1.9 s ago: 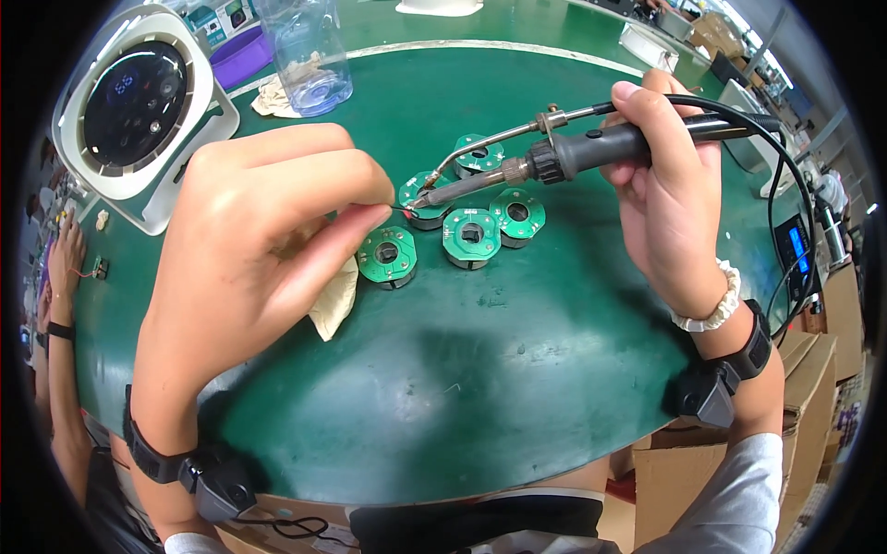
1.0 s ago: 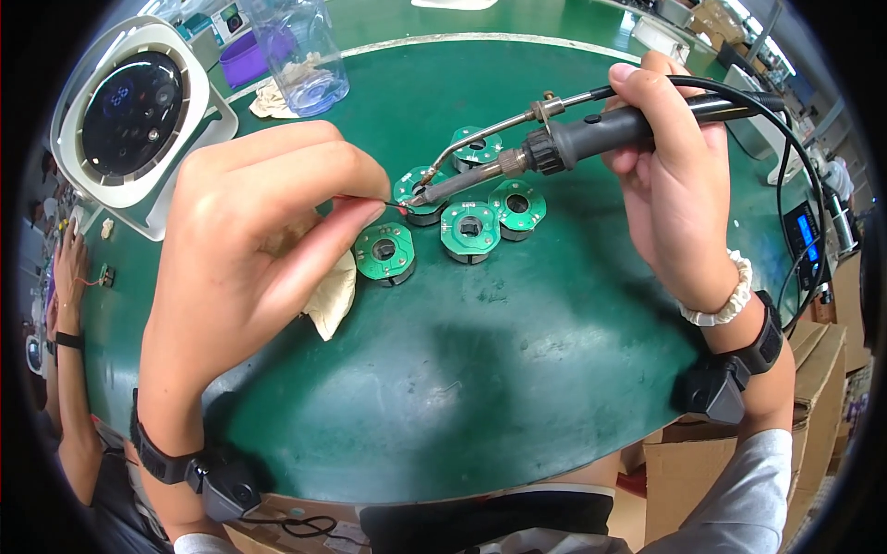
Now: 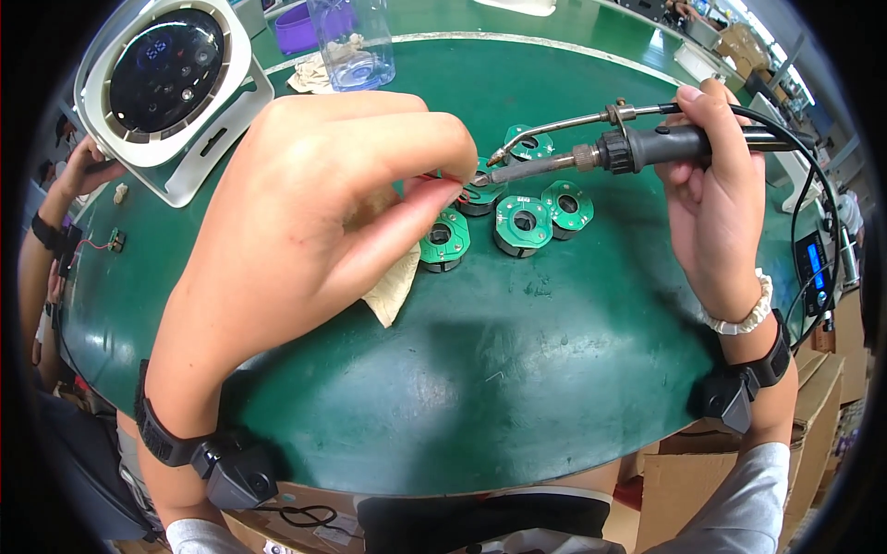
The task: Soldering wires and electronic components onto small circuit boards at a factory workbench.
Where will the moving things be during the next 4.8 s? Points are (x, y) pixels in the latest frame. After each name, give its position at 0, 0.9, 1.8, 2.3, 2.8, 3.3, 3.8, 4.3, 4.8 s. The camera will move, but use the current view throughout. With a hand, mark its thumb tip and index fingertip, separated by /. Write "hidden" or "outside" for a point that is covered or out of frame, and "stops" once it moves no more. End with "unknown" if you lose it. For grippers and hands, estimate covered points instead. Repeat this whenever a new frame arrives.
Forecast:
soldering iron: (640, 148) (632, 153) (633, 150) (668, 120) (680, 97) (675, 91) (679, 107) (687, 117) (677, 103)
crumpled cream cloth: (392, 281) (389, 280) (387, 280) (383, 275) (384, 461) (463, 473) (174, 373) (161, 287) (175, 306)
red and black wire lead: hidden (143, 222) (143, 222) (143, 222) (143, 222) (143, 222) (143, 222) (151, 232) (161, 242)
round green circuit board module: hidden (124, 256) (124, 256) (124, 256) (124, 256) (124, 256) (124, 256) (147, 264) (179, 273)
left hand: (418, 190)/(435, 177) (424, 191)/(444, 180) (428, 187)/(442, 176) (415, 170)/(432, 161) (497, 553)/(535, 538) (507, 489)/(514, 466) (130, 314)/(129, 312) (154, 239)/(148, 230) (156, 236)/(159, 232)
right hand: (691, 86)/(701, 132) (679, 92)/(685, 129) (681, 89)/(691, 126) (716, 81)/(708, 107) (714, 74)/(711, 86) (713, 66)/(710, 79) (710, 83)/(701, 96) (714, 86)/(710, 104) (716, 74)/(716, 93)

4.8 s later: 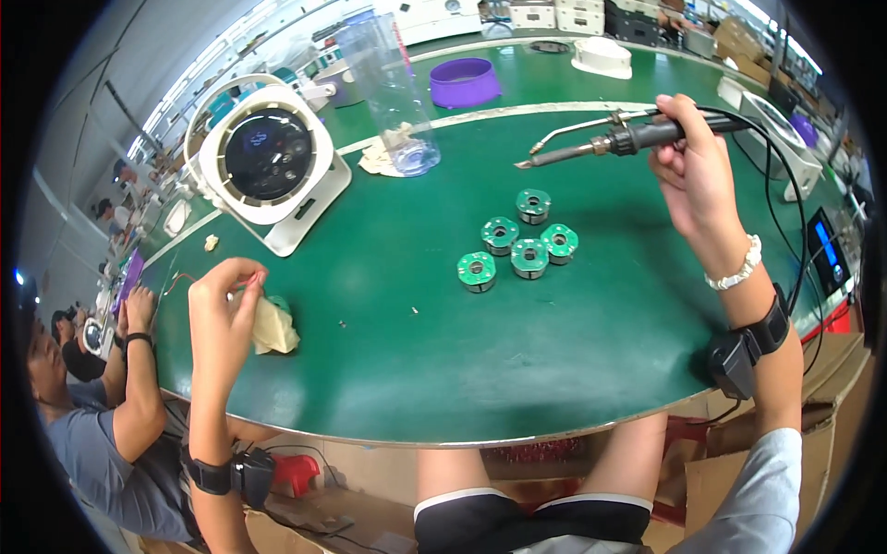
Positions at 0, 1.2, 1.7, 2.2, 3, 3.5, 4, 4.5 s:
soldering iron: (638, 137) (660, 136) (655, 141) (651, 146) (622, 169) (602, 180) (593, 192) hidden
crumpled cream cloth: (273, 327) (434, 323) (438, 295) (442, 304) (396, 294) (418, 284) stops
red and black wire lead: (259, 281) hidden hidden hidden (442, 259) (453, 254) (451, 248) (449, 247)
round green circuit board module: (277, 303) (465, 272) (470, 257) (455, 255) (467, 243) stops
left hand: (259, 275)/(261, 273) (439, 276)/(432, 267) (445, 264)/(440, 255) (447, 251)/(426, 243) (403, 251)/(407, 236) (419, 241)/(417, 233) (416, 235)/(417, 226) (413, 233)/(414, 223)
right hand: (663, 99)/(668, 116) (689, 111)/(672, 104) unknown

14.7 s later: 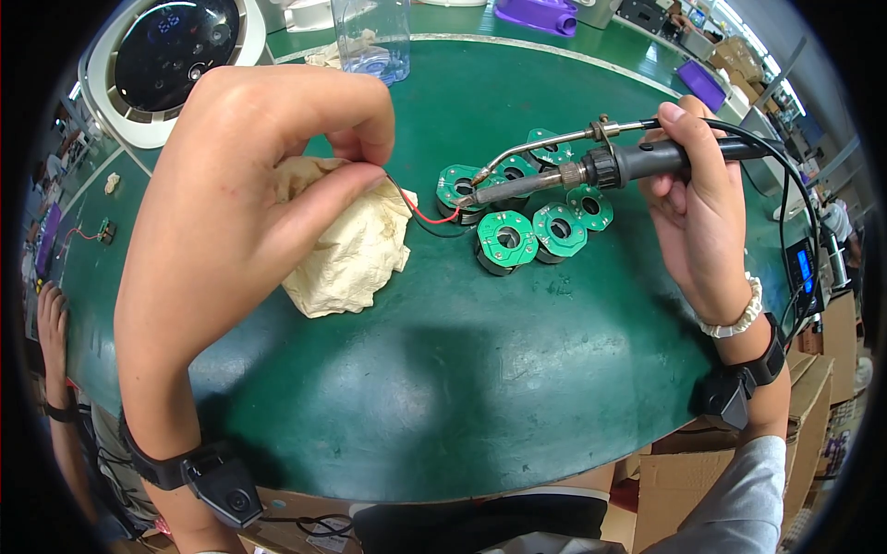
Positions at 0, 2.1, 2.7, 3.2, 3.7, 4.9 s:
soldering iron: (629, 163) (662, 136) (664, 133) (665, 133) (660, 137) (653, 131)
crumpled cream cloth: (346, 245) (118, 336) (78, 288) (341, 338) (344, 261) (428, 207)
round green circuit board module: (105, 231) hidden hidden (493, 335) (437, 218) hidden
red and black wire lead: (82, 233) hidden hidden (476, 315) (428, 183) (496, 123)
left hand: (360, 163)/(351, 149) (78, 265)/(69, 254) (72, 228)/(69, 238) (405, 240)/(386, 229) (380, 148)/(371, 140) (417, 97)/(444, 81)
right hand: (670, 104)/(685, 151) (686, 100)/(691, 127) (686, 101)/(688, 124) (692, 100)/(690, 127) (684, 98)/(690, 133) (693, 94)/(689, 117)

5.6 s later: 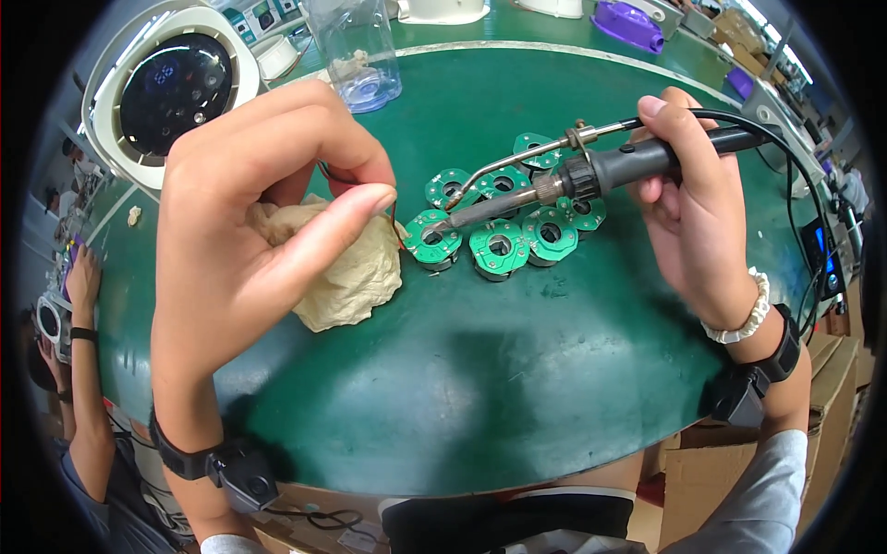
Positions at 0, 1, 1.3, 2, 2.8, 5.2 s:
soldering iron: (613, 168) (604, 191) stops
crumpled cream cloth: (341, 271) (355, 278) (355, 279) (355, 287) (344, 299) hidden
red and black wire lead: (395, 229) (408, 245) (407, 246) (406, 249) (402, 251) hidden
left hand: (357, 195)/(352, 186) (357, 214)/(354, 200) (357, 215)/(355, 202) (350, 223)/(356, 204) (340, 227)/(340, 212) unknown

